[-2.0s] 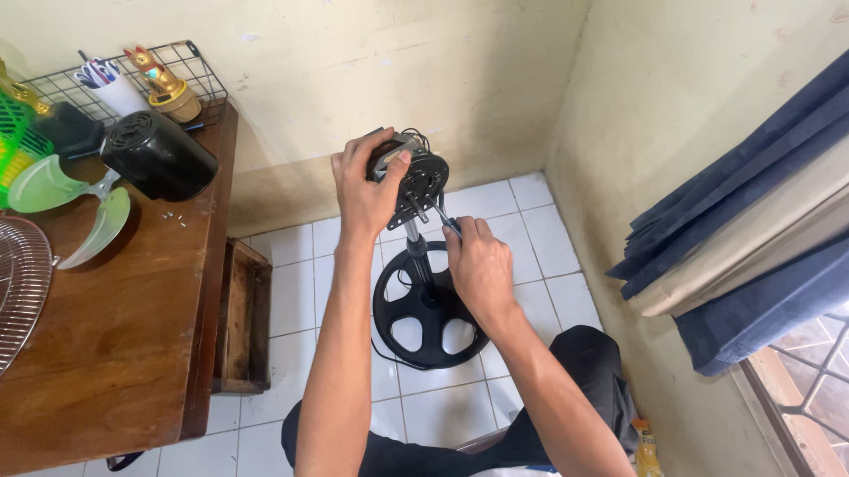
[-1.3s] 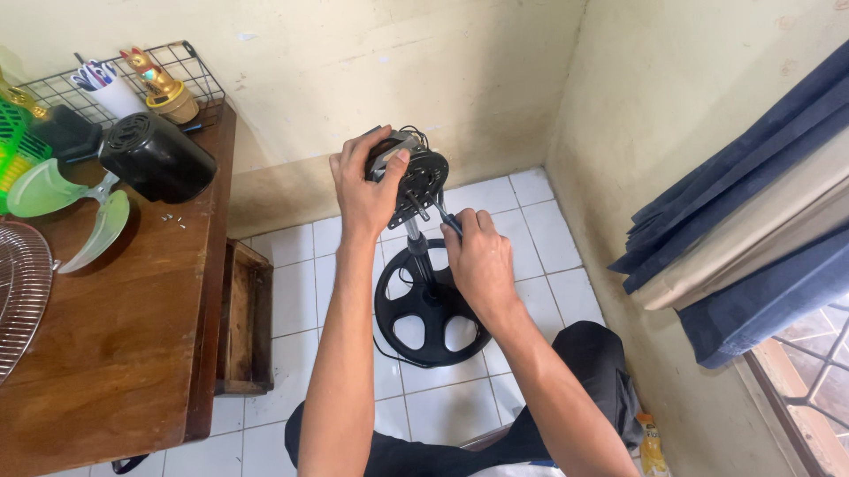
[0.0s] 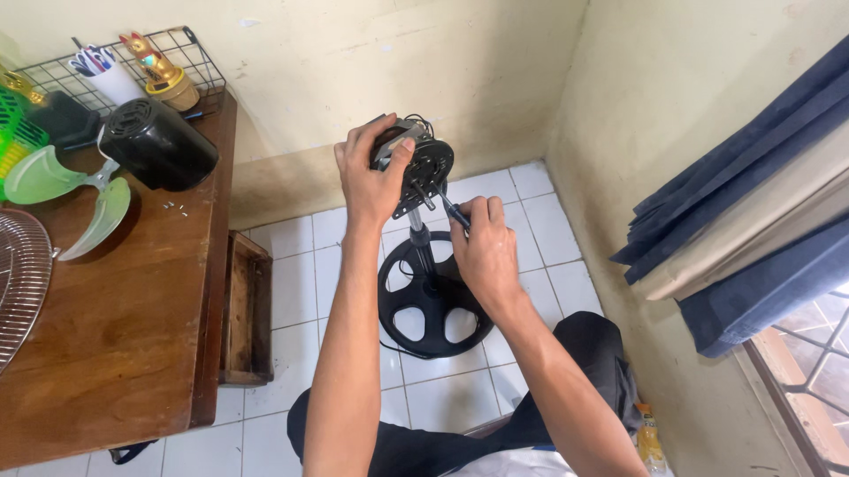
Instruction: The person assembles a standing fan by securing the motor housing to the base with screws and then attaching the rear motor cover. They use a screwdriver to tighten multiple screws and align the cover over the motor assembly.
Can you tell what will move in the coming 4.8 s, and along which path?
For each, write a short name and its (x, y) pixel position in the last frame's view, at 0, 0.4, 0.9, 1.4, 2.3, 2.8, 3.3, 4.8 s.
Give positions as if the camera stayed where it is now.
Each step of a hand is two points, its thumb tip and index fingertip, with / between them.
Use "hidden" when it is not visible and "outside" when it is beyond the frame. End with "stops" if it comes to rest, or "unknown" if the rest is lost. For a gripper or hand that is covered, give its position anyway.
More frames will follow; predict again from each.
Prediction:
right hand: (454, 220)/(465, 212) (460, 209)/(469, 220) (458, 217)/(466, 204) (453, 218)/(451, 199) (459, 231)/(446, 197) (452, 221)/(452, 199) (450, 220)/(443, 193) (448, 217)/(444, 191)

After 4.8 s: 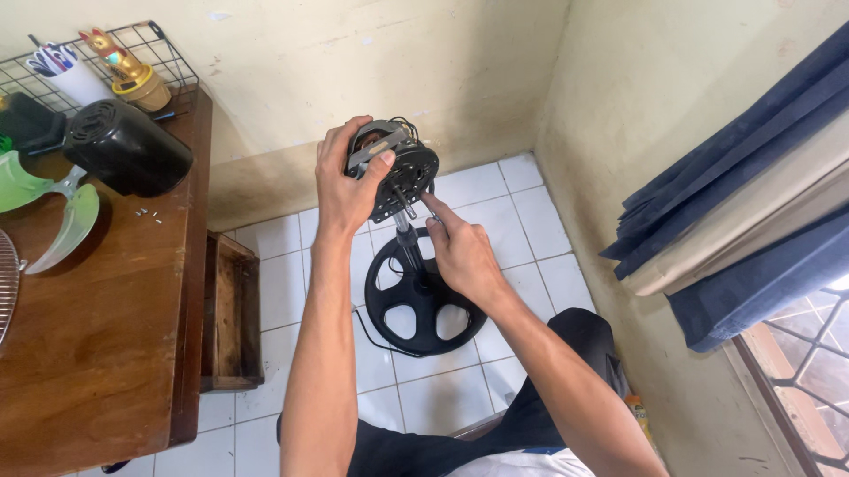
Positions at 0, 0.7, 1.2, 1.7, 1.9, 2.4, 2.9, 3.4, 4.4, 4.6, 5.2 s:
black-handled screwdriver: (436, 216) (432, 211) (432, 213) (454, 218) (461, 179) (424, 168) (432, 174) (432, 175) (436, 302) (430, 311) (353, 314)
left hand: (393, 153)/(367, 121) (393, 154)/(368, 122) (391, 155)/(369, 123) (382, 154)/(366, 121) (366, 146)/(368, 124) (358, 147)/(366, 126) (359, 185)/(342, 156) (351, 187)/(340, 160) (445, 321)/(441, 299) (430, 324)/(425, 308) (347, 307)/(341, 288)
right hand: (431, 222)/(426, 194) (433, 219)/(430, 198) (433, 218)/(431, 200) (453, 223)/(445, 224) (429, 189)/(448, 189) (404, 178)/(402, 159) (407, 176)/(406, 156) (403, 177)/(405, 156) (438, 303)/(436, 286) (434, 310)/(438, 299) (385, 334)/(379, 326)

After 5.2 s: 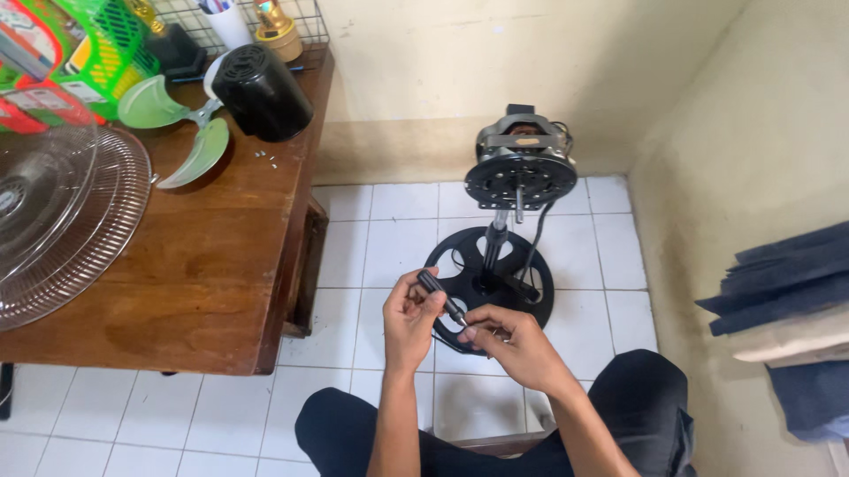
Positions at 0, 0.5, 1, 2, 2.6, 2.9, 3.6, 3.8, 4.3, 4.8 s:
black-handled screwdriver: (443, 301) (311, 237) (251, 194) (253, 194) (251, 193) (246, 203) stops
black plastic rear motor cover: (261, 93) (261, 93) (261, 93) (261, 93) (261, 93) (261, 93) (256, 83) (256, 82) (324, 100) (393, 237)
left hand: (442, 293)/(436, 272) (310, 239)/(286, 215) (254, 202)/(220, 189) (254, 214)/(233, 196) (256, 206)/(225, 188) (269, 205)/(237, 185) (279, 205)/(244, 184) (278, 205)/(240, 184) (267, 203)/(222, 183) (202, 239)/(174, 191)
right hand: (473, 329)/(466, 320) (351, 256)/(349, 247) (286, 199)/(284, 195) (277, 200)/(269, 181) (275, 200)/(270, 161) (266, 130)/(270, 79) (264, 108)/(270, 46) (263, 112)/(272, 50) (322, 148)/(372, 97) (421, 302)/(480, 235)

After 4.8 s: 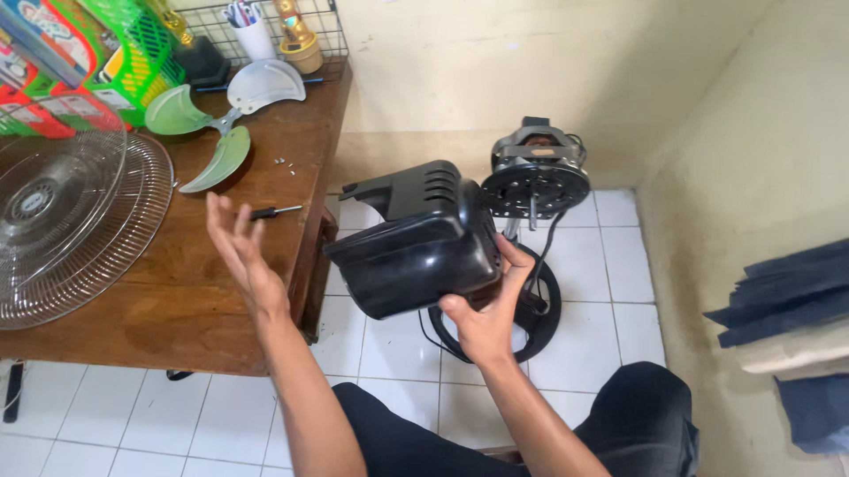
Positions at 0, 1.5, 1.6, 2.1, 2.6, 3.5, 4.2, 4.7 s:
black plastic rear motor cover: (418, 241) (527, 310) (537, 309) (569, 312) (575, 306) (569, 305) (605, 319) (638, 321)
left hand: (240, 242)/(211, 198) (462, 297)/(466, 271) (473, 296)/(473, 271) (570, 344)/(510, 256) (569, 328)/(528, 259) (545, 336)/(500, 259) (604, 402)/(521, 296) (606, 398)/(548, 300)
right hand: (446, 303)/(500, 241) (565, 372)/(585, 284) (569, 367)/(596, 283) (569, 369)/(625, 282) (569, 366)/(631, 283) (565, 372)/(630, 284) (629, 416)/(658, 291) (730, 376)/(687, 296)

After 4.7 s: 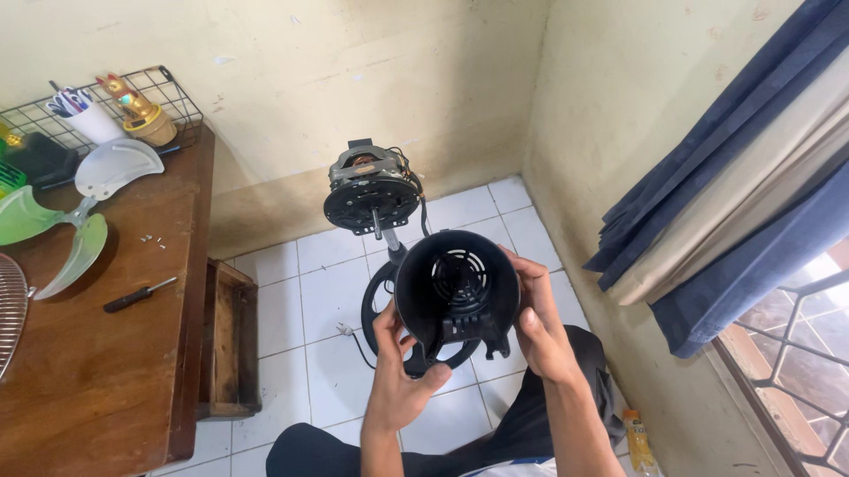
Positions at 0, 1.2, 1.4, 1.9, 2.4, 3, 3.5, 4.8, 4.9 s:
black plastic rear motor cover: (456, 291) (437, 299) (467, 297) (502, 262) (501, 271) (498, 270) (495, 271) (419, 311) (418, 317)
left hand: (447, 366)/(402, 295) (391, 323)/(388, 300) (421, 333)/(416, 299) (410, 205)/(327, 186) (391, 195)/(319, 166) (324, 180)/(327, 162) (324, 156)/(343, 161) (373, 328)/(374, 302) (370, 325)/(365, 299)
right hand: (527, 314)/(506, 257) (499, 293)/(491, 254) (525, 279)/(498, 256) (567, 265)/(513, 246) (565, 282)/(518, 265) (565, 278)/(520, 259) (557, 277)/(511, 261) (478, 301)/(462, 288) (476, 297)/(456, 293)

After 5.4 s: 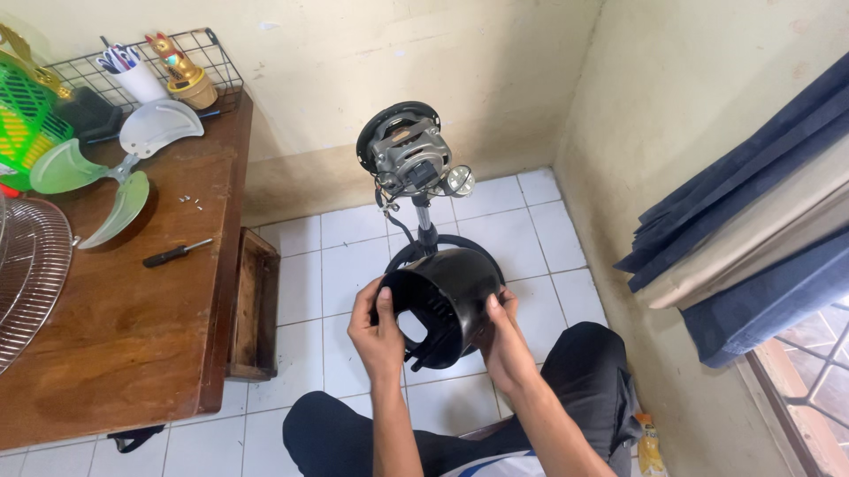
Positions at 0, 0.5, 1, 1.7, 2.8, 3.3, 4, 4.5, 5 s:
black plastic rear motor cover: (442, 306) (414, 298) (401, 241) (372, 258) (449, 323) (552, 285) (519, 258) (470, 230) (446, 215)
left hand: (386, 289)/(388, 280) (362, 245)/(372, 241) (359, 188)/(371, 191) (341, 201)/(353, 200) (417, 258)/(431, 258) (404, 248)/(408, 247) (414, 234)/(420, 232) (399, 236)/(419, 230) (372, 241)/(392, 234)
right hand: (495, 297)/(484, 283) (477, 252)/(484, 224) (422, 199)/(418, 173) (412, 210)/(437, 213) (495, 398)/(499, 275) (581, 358)/(575, 295) (528, 319)/(576, 244) (477, 288)/(533, 214) (449, 272)/(512, 205)

